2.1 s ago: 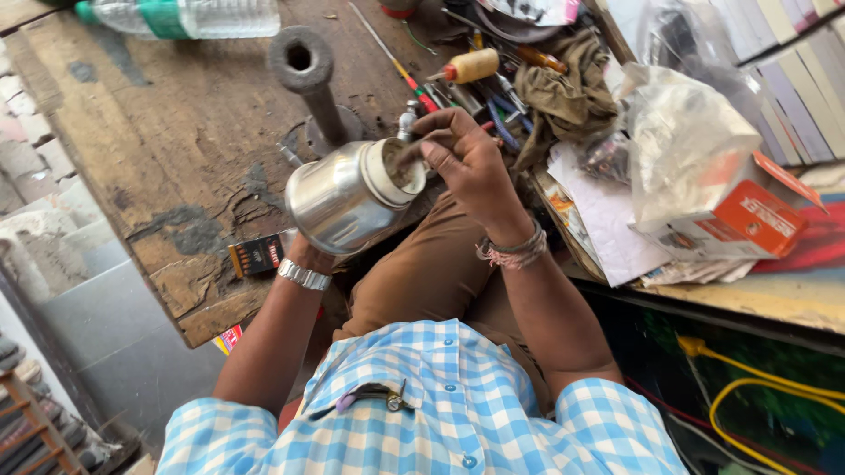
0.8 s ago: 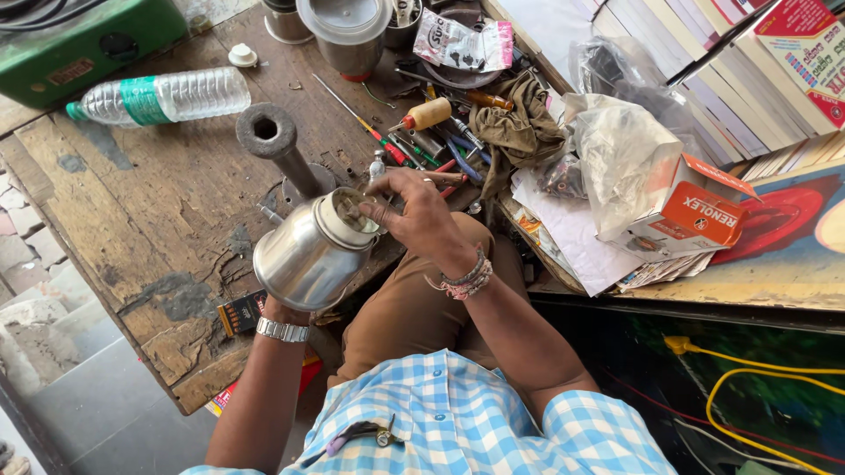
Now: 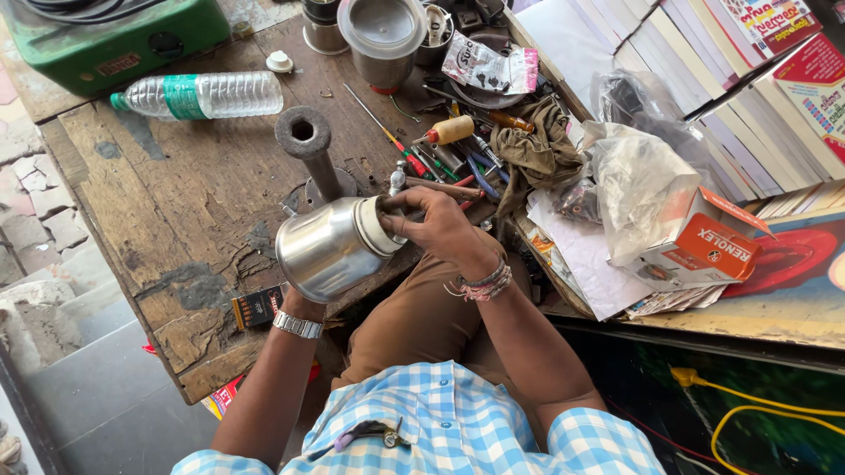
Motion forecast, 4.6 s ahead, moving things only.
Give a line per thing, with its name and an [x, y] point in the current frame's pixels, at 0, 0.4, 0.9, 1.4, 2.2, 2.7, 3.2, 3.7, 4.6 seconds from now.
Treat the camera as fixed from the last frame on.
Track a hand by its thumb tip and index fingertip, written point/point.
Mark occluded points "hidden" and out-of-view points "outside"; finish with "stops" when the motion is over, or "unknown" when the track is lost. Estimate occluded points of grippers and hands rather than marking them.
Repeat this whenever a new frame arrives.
steel mixer jar with white base and handle: [335, 247] [336, 250] [342, 249] [336, 247] [340, 256] [359, 259] [358, 256] [337, 268] [326, 276]
small round beige jar coupler: [389, 216] [380, 210] [388, 209] [385, 208] [381, 220] [389, 219] [389, 214] [392, 234] [386, 244]
left hand: [315, 218]/[353, 207] [313, 221]/[351, 209] [319, 223]/[356, 211] [326, 221]/[363, 210] [333, 230]/[369, 217] [350, 231]/[382, 214] [347, 229]/[380, 216] [310, 243]/[347, 231] [301, 242]/[345, 233]
right hand: [383, 224]/[384, 208] [385, 220]/[387, 209] [389, 214]/[390, 207] [387, 225]/[384, 206] [392, 240]/[377, 199] [381, 252]/[415, 172] [382, 244]/[414, 172] [397, 246]/[386, 212] [399, 252]/[387, 236]

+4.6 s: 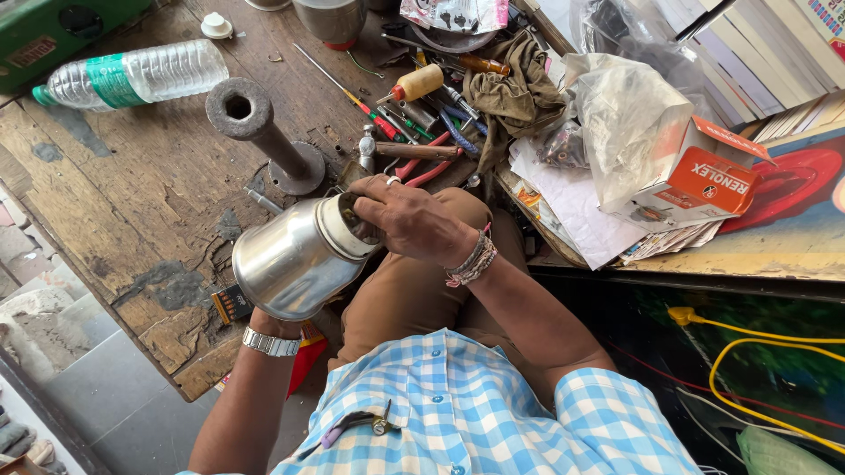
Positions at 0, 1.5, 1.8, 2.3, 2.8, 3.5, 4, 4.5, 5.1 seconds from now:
steel mixer jar with white base and handle: [302, 256] [302, 234] [302, 227] [308, 224] [310, 223] [264, 240] [260, 244] hidden hidden
small round beige jar coupler: [358, 216] [323, 208] [325, 200] [333, 196] [337, 199] [389, 151] [366, 143] stops
left hand: [270, 224]/[316, 209] [355, 246]/[329, 189] [321, 223]/[321, 183] [302, 201]/[326, 180] [298, 192]/[329, 177] [239, 217]/[267, 194] [234, 223]/[257, 200] unknown
right hand: [374, 222]/[357, 207] [343, 239]/[347, 193] [344, 241]/[346, 191] [343, 232]/[366, 194] [342, 197]/[351, 171] [396, 150]/[396, 138] [385, 154]/[378, 140] [357, 201]/[353, 197] [349, 214]/[352, 210]

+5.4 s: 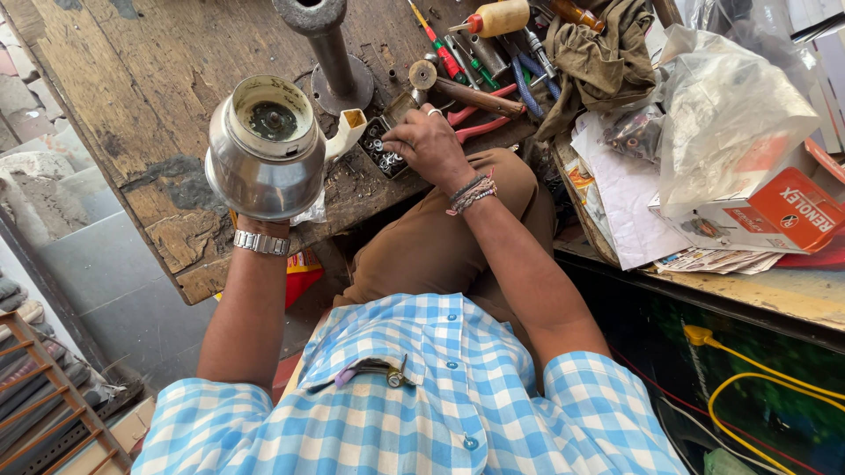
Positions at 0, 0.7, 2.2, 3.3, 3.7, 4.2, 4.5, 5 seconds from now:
steel mixer jar with white base and handle: hidden hidden [311, 160] [304, 163] [325, 169] [344, 172] [342, 173] [326, 173]
right hand: [382, 149]/[387, 142] [387, 145]/[390, 141] [439, 147]/[441, 137] [426, 164]/[425, 153] [420, 135]/[415, 123] [392, 164]/[387, 138] [393, 159]/[388, 135] [383, 155]/[377, 133]

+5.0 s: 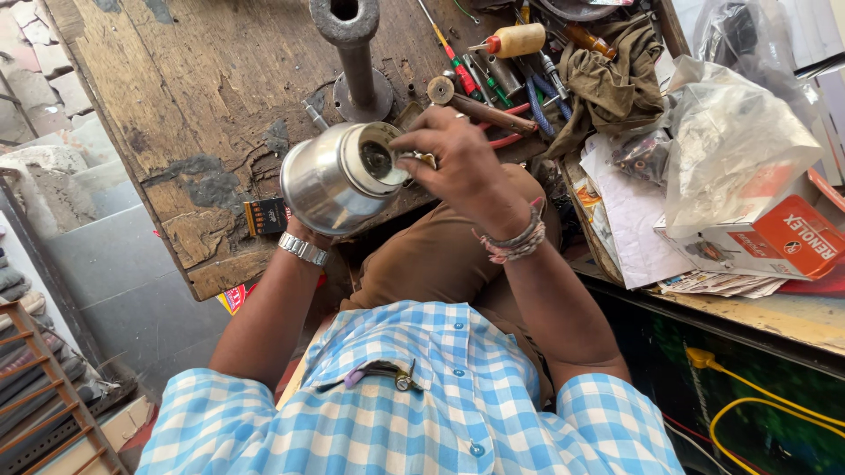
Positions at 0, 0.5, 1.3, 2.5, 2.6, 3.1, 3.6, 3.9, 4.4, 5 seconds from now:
steel mixer jar with white base and handle: [339, 179] [349, 180] [299, 168] [339, 165] [348, 162] [369, 159] [371, 167] [377, 166] [376, 165] [370, 161]
small round beige jar coupler: [441, 90] [441, 90] [441, 90] [450, 69] [450, 68] [419, 126] [415, 133] [416, 125] [423, 134] [431, 126]
left hand: [328, 144]/[361, 133] [339, 146]/[370, 136] [287, 141]/[310, 121] [324, 131]/[351, 117] [334, 128]/[363, 119] [366, 120]/[402, 112] [363, 129]/[402, 123] [371, 132]/[401, 122] [378, 132]/[406, 120] [365, 129]/[401, 119]
right hand: [399, 164]/[395, 143] [399, 171]/[394, 153] [423, 140]/[424, 129] [436, 78]/[446, 69] [437, 82]/[442, 64] [425, 155]/[415, 120] [433, 151]/[416, 138] [470, 125]/[447, 130] [429, 136]/[428, 116] [432, 142]/[432, 124]

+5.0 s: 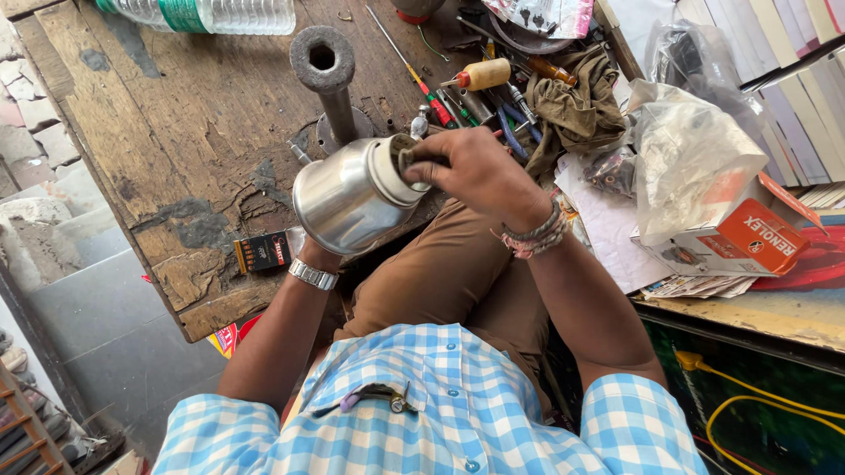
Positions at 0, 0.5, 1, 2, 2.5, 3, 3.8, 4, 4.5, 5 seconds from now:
steel mixer jar with white base and handle: [354, 195] [363, 203] [364, 200] [348, 207] [349, 206] [352, 205] [361, 205] [346, 205] [355, 214] [357, 214]
small round beige jar coupler: [408, 161] [403, 170] [411, 170] [400, 190] [402, 174] [414, 173] [406, 171] [428, 186] hidden hidden
left hand: [347, 166]/[380, 154] [354, 168]/[387, 159] [367, 175]/[394, 158] [327, 168]/[363, 157] [334, 179]/[368, 166] [346, 177]/[384, 164] [360, 192]/[389, 172] [334, 197]/[359, 173] [332, 213]/[350, 184] [333, 209]/[355, 183]
right hand: [411, 175]/[410, 158] [437, 168]/[413, 174] [458, 158]/[433, 129] [415, 183]/[399, 162] [405, 198]/[399, 160] [418, 196]/[404, 155] [408, 208]/[436, 133] [404, 211]/[418, 146] [441, 187]/[437, 168] [429, 242]/[426, 173]

